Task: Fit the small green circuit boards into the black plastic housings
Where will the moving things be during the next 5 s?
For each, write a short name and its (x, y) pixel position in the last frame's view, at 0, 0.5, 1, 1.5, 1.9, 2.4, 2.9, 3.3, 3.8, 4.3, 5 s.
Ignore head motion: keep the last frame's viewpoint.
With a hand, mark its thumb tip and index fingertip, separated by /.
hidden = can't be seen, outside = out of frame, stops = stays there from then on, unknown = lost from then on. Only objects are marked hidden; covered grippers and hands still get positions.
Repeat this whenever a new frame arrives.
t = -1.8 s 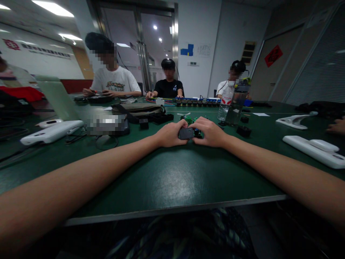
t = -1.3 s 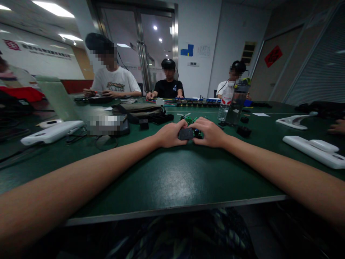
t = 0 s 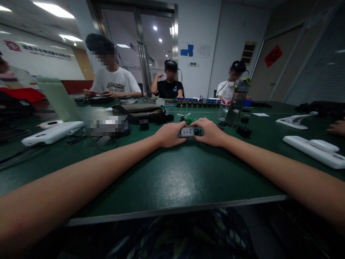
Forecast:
right hand: (195, 137)/(189, 129) (198, 138)/(192, 132) (198, 138)/(191, 132) (198, 138)/(191, 131) (200, 135)/(194, 130) (202, 135)/(197, 130) (202, 135)/(197, 128) (200, 133)/(195, 132) (196, 140)/(194, 137) (201, 137)/(194, 133) (198, 135)/(193, 133)

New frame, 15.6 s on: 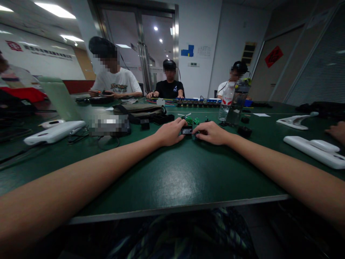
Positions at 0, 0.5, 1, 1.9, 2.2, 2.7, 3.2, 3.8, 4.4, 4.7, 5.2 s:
right hand: (197, 137)/(192, 137) (197, 136)/(193, 135) (198, 136)/(193, 135) (197, 132)/(196, 132) (196, 132)/(196, 132) (195, 131)/(196, 132) (197, 133)/(197, 134) (197, 135)/(198, 136) (196, 135)/(196, 137) (197, 136)/(195, 138) (196, 133)/(196, 135)

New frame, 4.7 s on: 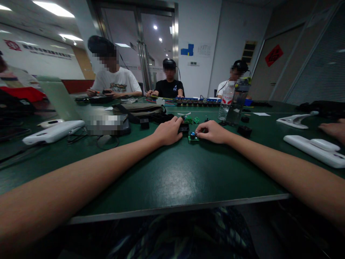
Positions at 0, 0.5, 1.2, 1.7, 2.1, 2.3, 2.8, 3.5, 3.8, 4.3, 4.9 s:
small green circuit board: (194, 136) (194, 134) (199, 132) (195, 134) stops
right hand: (196, 135)/(195, 137) (196, 133)/(196, 134) (202, 129)/(202, 131) (197, 131)/(197, 133) (199, 132)/(198, 133) stops

